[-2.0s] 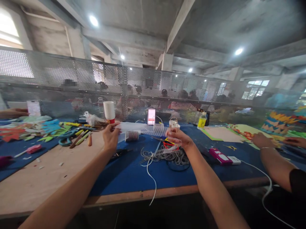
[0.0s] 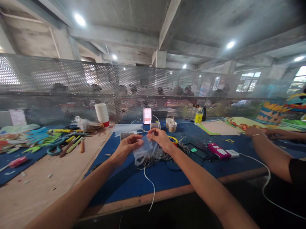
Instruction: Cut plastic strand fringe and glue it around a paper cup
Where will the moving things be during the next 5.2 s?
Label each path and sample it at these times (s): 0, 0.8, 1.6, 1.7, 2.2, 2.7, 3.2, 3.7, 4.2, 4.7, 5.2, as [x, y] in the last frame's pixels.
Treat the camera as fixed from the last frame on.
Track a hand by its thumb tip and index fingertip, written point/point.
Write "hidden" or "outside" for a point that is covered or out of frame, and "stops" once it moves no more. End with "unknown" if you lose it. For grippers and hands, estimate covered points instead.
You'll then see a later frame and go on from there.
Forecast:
translucent white plastic mesh strip: [146, 150] [148, 144] [150, 145] [150, 145] [150, 150] [152, 153] [151, 153] stops
twine-wrapped paper cup: [126, 135] [126, 135] [128, 137] [128, 135] [140, 138] [143, 142] [144, 146] [142, 150] [141, 151] [142, 152] [141, 149]
left hand: [142, 143]/[143, 137] [142, 143]/[141, 144] [129, 142]/[128, 134] [130, 139]/[127, 133] [137, 131]/[141, 133] [140, 134]/[144, 136] [145, 140]/[145, 134] [145, 142]/[146, 140] [144, 142]/[145, 141] [146, 143]/[145, 139] [142, 141]/[144, 140]
right hand: [146, 135]/[148, 133] [162, 121]/[163, 119] [158, 126]/[158, 124] [157, 126]/[157, 125] [149, 133]/[149, 132] [148, 137]/[148, 134] [147, 138]/[147, 137] [144, 142]/[146, 140] [144, 138]/[146, 139] [146, 137]/[147, 136] [150, 132]/[150, 132]

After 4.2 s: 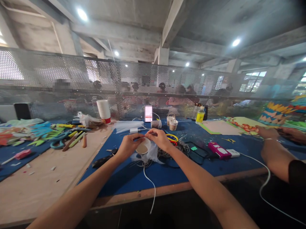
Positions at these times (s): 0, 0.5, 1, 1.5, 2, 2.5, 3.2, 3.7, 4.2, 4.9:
translucent white plastic mesh strip: [152, 152] [151, 152] [150, 150] [145, 152] [145, 154] [145, 155] stops
twine-wrapped paper cup: [142, 148] [143, 148] [142, 146] [138, 138] [133, 134] [137, 137] [139, 139] [144, 139] stops
left hand: [145, 138]/[146, 138] [147, 140]/[145, 136] [143, 137]/[144, 137] [136, 132]/[137, 131] [130, 128]/[131, 127] [134, 133]/[136, 131] [134, 134]/[137, 132] [140, 136]/[144, 132] [142, 136]/[142, 137] [138, 137]/[139, 138]
right hand: [145, 135]/[146, 136] [146, 134]/[148, 133] [151, 130]/[150, 130] [148, 136]/[147, 128] [150, 134]/[145, 132] [143, 136]/[147, 140] [145, 136]/[143, 132] [150, 134]/[147, 133] [148, 135]/[146, 135] [147, 135]/[146, 134]

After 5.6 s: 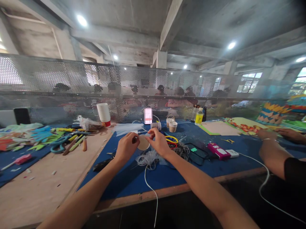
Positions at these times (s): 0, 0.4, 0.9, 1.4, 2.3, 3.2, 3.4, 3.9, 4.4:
translucent white plastic mesh strip: [148, 158] [149, 156] [153, 153] [156, 152] [160, 156] [161, 155] [161, 154] stops
twine-wrapped paper cup: [143, 142] [145, 143] [147, 140] [151, 141] [152, 142] [152, 141] [151, 141] stops
left hand: [137, 138]/[139, 138] [139, 140]/[140, 140] [144, 140]/[144, 133] [142, 142]/[148, 141] [146, 147]/[149, 147] [144, 149]/[152, 149] [144, 148]/[151, 147] [143, 148]/[152, 147] [141, 147]/[150, 146]
right hand: [147, 136]/[147, 135] [150, 136]/[149, 137] [151, 134]/[149, 135] [152, 133]/[151, 134] [151, 137]/[148, 136] [155, 131]/[148, 132] [157, 137]/[149, 133] [158, 141]/[150, 137] [157, 131]/[154, 131]

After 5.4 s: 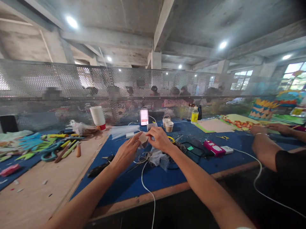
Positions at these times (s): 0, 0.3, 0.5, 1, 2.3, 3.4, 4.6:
left hand: [135, 147]/[141, 145] [136, 145]/[142, 143] [136, 145]/[142, 144] [134, 146]/[144, 137] [132, 149]/[143, 139] [135, 147]/[142, 146] [136, 146]/[142, 143]
right hand: [149, 136]/[146, 136] [148, 137]/[145, 136] [149, 139]/[145, 136] [148, 139]/[145, 139] [146, 141]/[142, 141] [146, 143]/[143, 143] [149, 139]/[144, 136]

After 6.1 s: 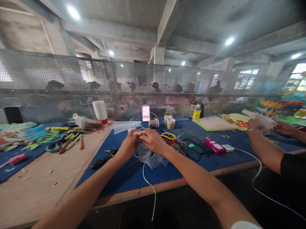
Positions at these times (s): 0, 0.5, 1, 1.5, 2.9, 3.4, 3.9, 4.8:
left hand: [138, 140]/[143, 137] [139, 138]/[141, 131] [138, 138]/[141, 134] [138, 138]/[141, 134] [137, 135]/[137, 128] [140, 133]/[140, 134] [140, 133]/[140, 134] [138, 133]/[136, 135]
right hand: [142, 141]/[139, 139] [143, 139]/[140, 137] [144, 137]/[140, 136] [144, 138]/[140, 136] [144, 135]/[144, 128] [145, 132]/[145, 125] [143, 134]/[142, 127] [165, 135]/[166, 135]

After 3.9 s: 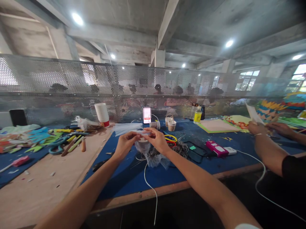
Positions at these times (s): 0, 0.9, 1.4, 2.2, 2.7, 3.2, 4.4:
translucent white plastic mesh strip: [154, 156] [153, 157] [153, 156] [151, 156] stops
scissors with red and yellow handles: [170, 139] [165, 140] [166, 139] [177, 135] [160, 142] [164, 148] [164, 148]
left hand: [141, 135]/[141, 136] [139, 135]/[137, 137] [139, 136]/[138, 137] [139, 135]/[138, 137] [135, 134]/[135, 134] [133, 132]/[133, 131] [138, 135]/[138, 130]
right hand: [144, 136]/[144, 129] [166, 137]/[167, 137] [166, 138]/[166, 133] [173, 130]/[174, 135] [159, 136]/[157, 145] [160, 144]/[165, 154] [159, 145]/[163, 156]

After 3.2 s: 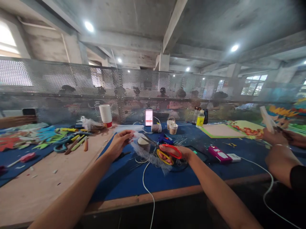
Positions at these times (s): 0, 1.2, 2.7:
left hand: [134, 134]/[134, 132] [138, 136]/[139, 132] [143, 144]/[144, 136]
right hand: [160, 147]/[164, 158] [159, 148]/[162, 159] [154, 151]/[161, 159]

